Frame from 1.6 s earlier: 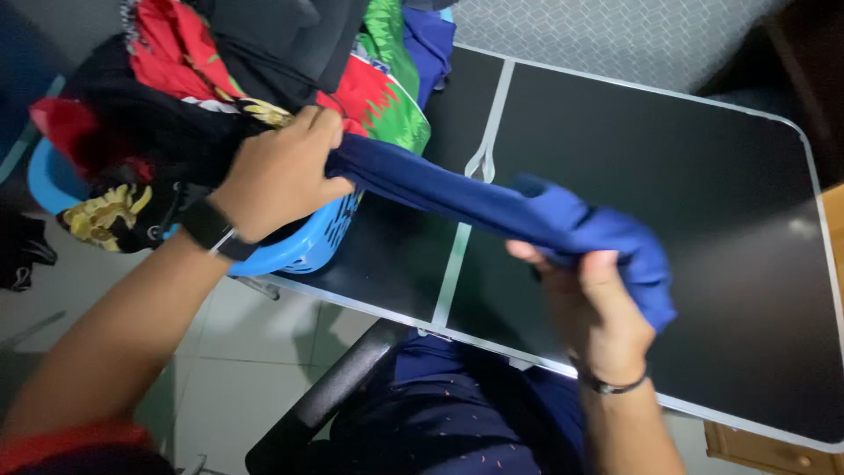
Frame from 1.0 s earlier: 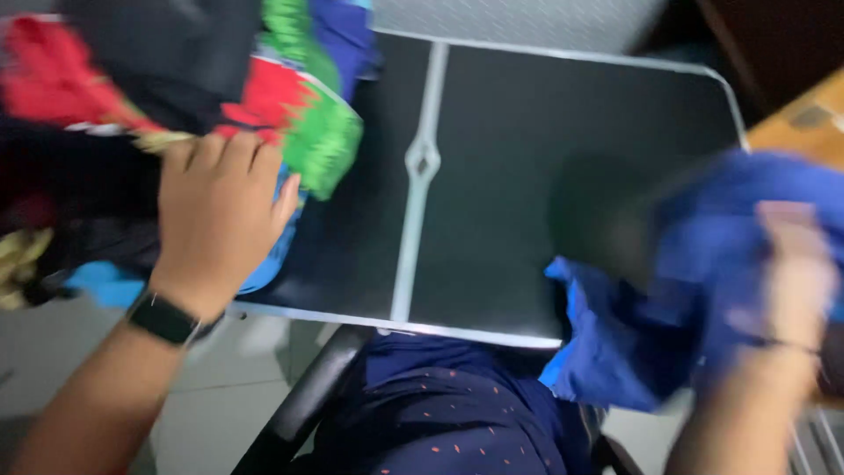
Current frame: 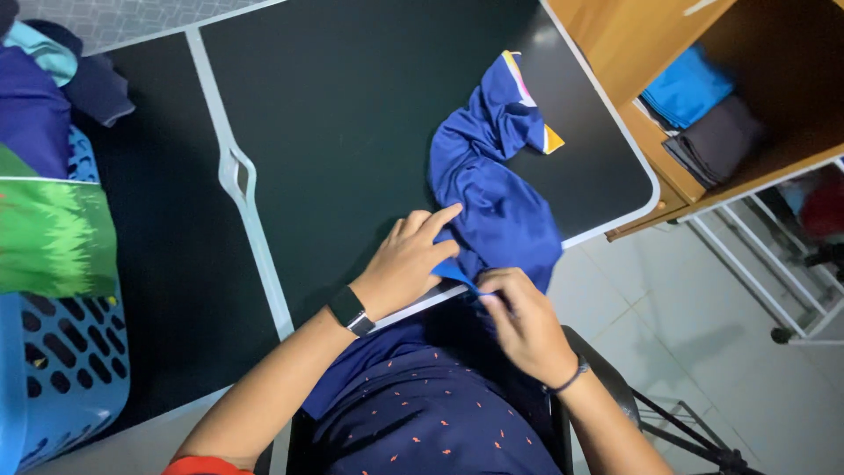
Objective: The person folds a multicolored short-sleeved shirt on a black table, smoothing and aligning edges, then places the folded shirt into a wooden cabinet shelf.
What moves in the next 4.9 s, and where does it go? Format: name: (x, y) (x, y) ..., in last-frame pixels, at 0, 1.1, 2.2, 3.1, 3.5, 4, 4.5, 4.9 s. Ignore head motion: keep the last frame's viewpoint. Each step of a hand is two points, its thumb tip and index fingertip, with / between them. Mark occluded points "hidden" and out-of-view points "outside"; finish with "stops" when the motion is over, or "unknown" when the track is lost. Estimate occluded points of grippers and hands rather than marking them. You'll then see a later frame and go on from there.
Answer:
multicolored sports shirt: (494, 191) (523, 252) (479, 227) (550, 260) (555, 233) (474, 359) (466, 239) (414, 216)
left hand: (439, 273)/(451, 257) (474, 281)/(480, 279) (447, 260)/(437, 238) (474, 295)/(466, 263) (334, 218)/(357, 210) (37, 374)/(8, 411) (176, 160)/(190, 158) (236, 138)/(174, 99)
right hand: (486, 293)/(482, 291) (687, 365)/(648, 329) (496, 256)/(496, 247) (801, 174)/(779, 171) unknown

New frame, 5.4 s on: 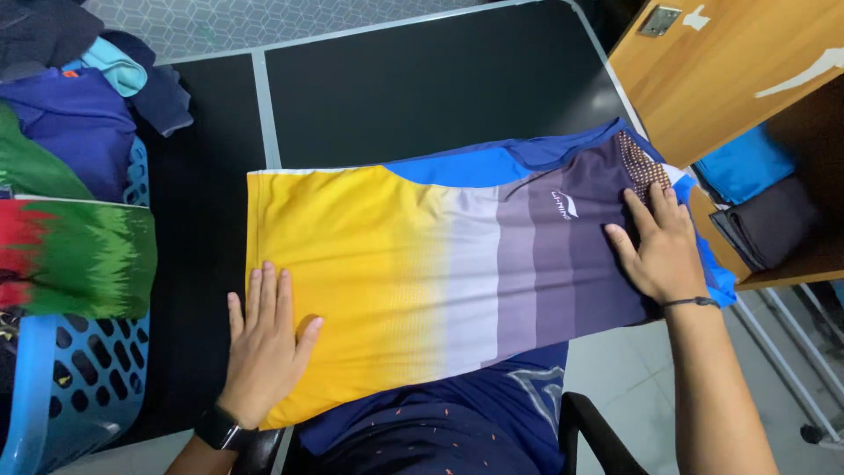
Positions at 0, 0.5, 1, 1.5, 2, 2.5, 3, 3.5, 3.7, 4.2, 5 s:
multicolored sports shirt: (462, 270) (467, 274) (465, 255) (465, 261) (461, 265) (461, 262) (480, 240) (461, 232) (448, 248) (450, 240) (455, 237)
left hand: (320, 323)/(285, 273) (378, 393)/(374, 333) (358, 375)/(344, 323) (366, 222)/(357, 183) (327, 188)/(325, 173) (292, 166)/(294, 167) (232, 184)/(207, 194) (242, 133)/(214, 155) (282, 158)/(243, 155) (282, 148)/(266, 139) (333, 191)/(315, 161)
right hand: (610, 231)/(626, 194) (712, 293)/(729, 296) (699, 296)/(697, 295) (715, 266)/(721, 261) (615, 154)/(610, 131) (633, 145)/(636, 135) (762, 105)/(767, 78) (696, 51)/(702, 46) (612, 81)/(618, 81) (562, 107)/(575, 100) (524, 178)/(528, 140)

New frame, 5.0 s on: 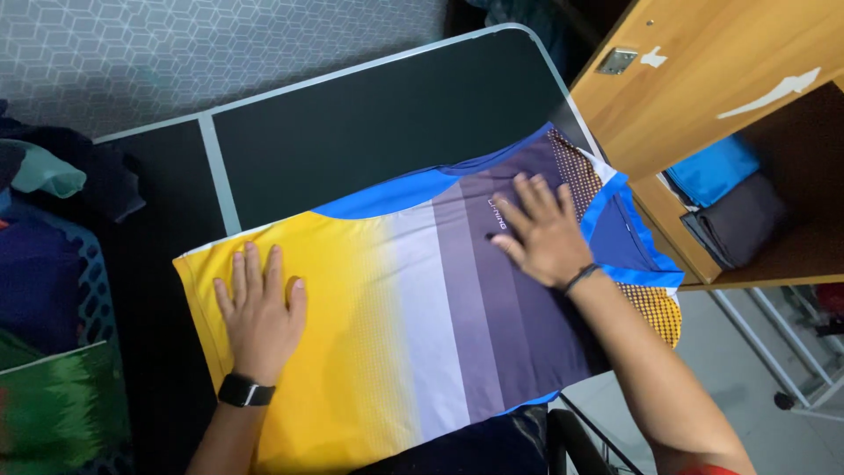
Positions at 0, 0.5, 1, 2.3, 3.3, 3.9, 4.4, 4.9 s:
multicolored sports shirt: (429, 310) (429, 310) (427, 305) (402, 276) (406, 288) (403, 288) (405, 282) (396, 294)
left hand: (299, 279)/(277, 245) (291, 290)/(264, 255) (400, 276)/(384, 234) (227, 235)/(204, 194) outside (236, 474)/outside outside (330, 426)/(304, 394)
right hand: (494, 240)/(495, 199) (527, 203)/(545, 163) (407, 351)/(399, 280) (436, 220)/(441, 170) (605, 283)/(626, 255) (616, 281)/(624, 255) (619, 280)/(627, 258) (542, 303)/(545, 267)

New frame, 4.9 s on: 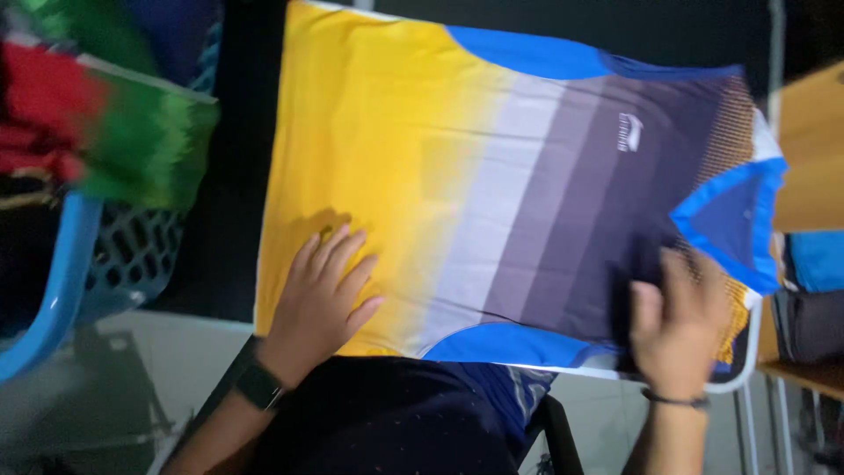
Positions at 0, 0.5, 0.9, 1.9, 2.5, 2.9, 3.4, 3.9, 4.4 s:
multicolored sports shirt: (501, 205) (506, 206) (507, 203) (504, 209) (488, 211) (495, 205) (498, 234) (497, 243) (500, 246)
left hand: (381, 296)/(372, 255) (391, 260)/(389, 205) (456, 139)/(449, 93) (388, 56)/(375, 15) (310, 15)/(321, 11) (296, 15)/(307, 5) (265, 68)/(273, 65) (266, 153)/(275, 142) (273, 173)/(290, 159)
right hand: (642, 286)/(668, 252) (573, 287)/(618, 239) (538, 191)/(559, 144) (713, 101)/(733, 64) (725, 81)/(723, 58) (747, 87)/(734, 73) (763, 149)/(759, 136) (762, 200)/(759, 186) (737, 219)/(736, 202)

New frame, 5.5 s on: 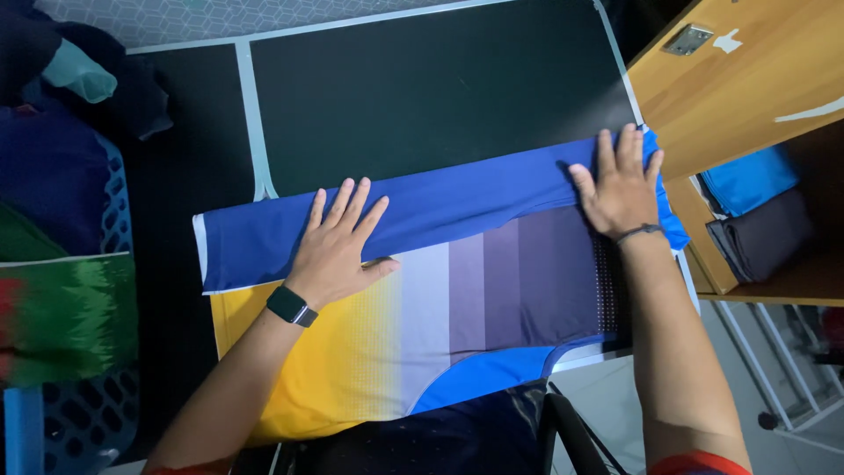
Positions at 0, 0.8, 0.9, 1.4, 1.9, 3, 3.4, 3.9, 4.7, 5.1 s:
left hand: (397, 265)/(386, 199) (394, 257)/(387, 201) (394, 256)/(387, 201) (395, 256)/(387, 200) (396, 256)/(387, 200) (395, 256)/(387, 200) (395, 257)/(386, 200) (343, 223)/(298, 191) (281, 239)/(230, 206) (281, 223)/(233, 187)
right hand: (570, 166)/(599, 135) (484, 250)/(491, 233) (485, 244)/(488, 233) (486, 218)/(489, 225) (485, 234)/(488, 233) (507, 244)/(510, 239) (499, 249)/(494, 240) (453, 213)/(445, 183) (568, 174)/(595, 134) (571, 160)/(596, 122)

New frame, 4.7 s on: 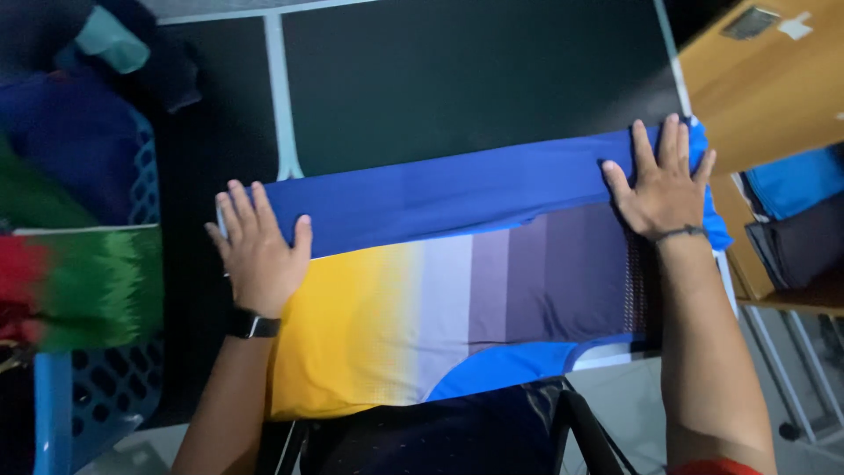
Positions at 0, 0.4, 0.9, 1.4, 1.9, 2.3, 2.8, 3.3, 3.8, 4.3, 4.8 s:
multicolored sports shirt: (468, 270) (459, 260) (473, 243) (456, 247) (454, 241) (452, 241) (458, 213) (461, 202) (453, 199) stops
left hand: (303, 221)/(253, 184) (303, 204)/(257, 166) (326, 293)/(316, 274) (300, 407)/(291, 381) (248, 420)/(263, 397) (231, 377)/(238, 377) (203, 269)/(213, 272) (224, 180)/(227, 209) (253, 248)/(235, 254) (248, 250)/(234, 257) (293, 210)/(285, 199)
right hand: (604, 165)/(637, 124) (609, 151)/(639, 110) (691, 229)/(685, 214) (693, 321)/(672, 291) (699, 315)/(674, 292) (722, 287)/(708, 275) (720, 205)/(705, 203) (692, 180)/(677, 177) (536, 216)/(537, 200) (520, 219)/(515, 194) (524, 208)/(522, 203)

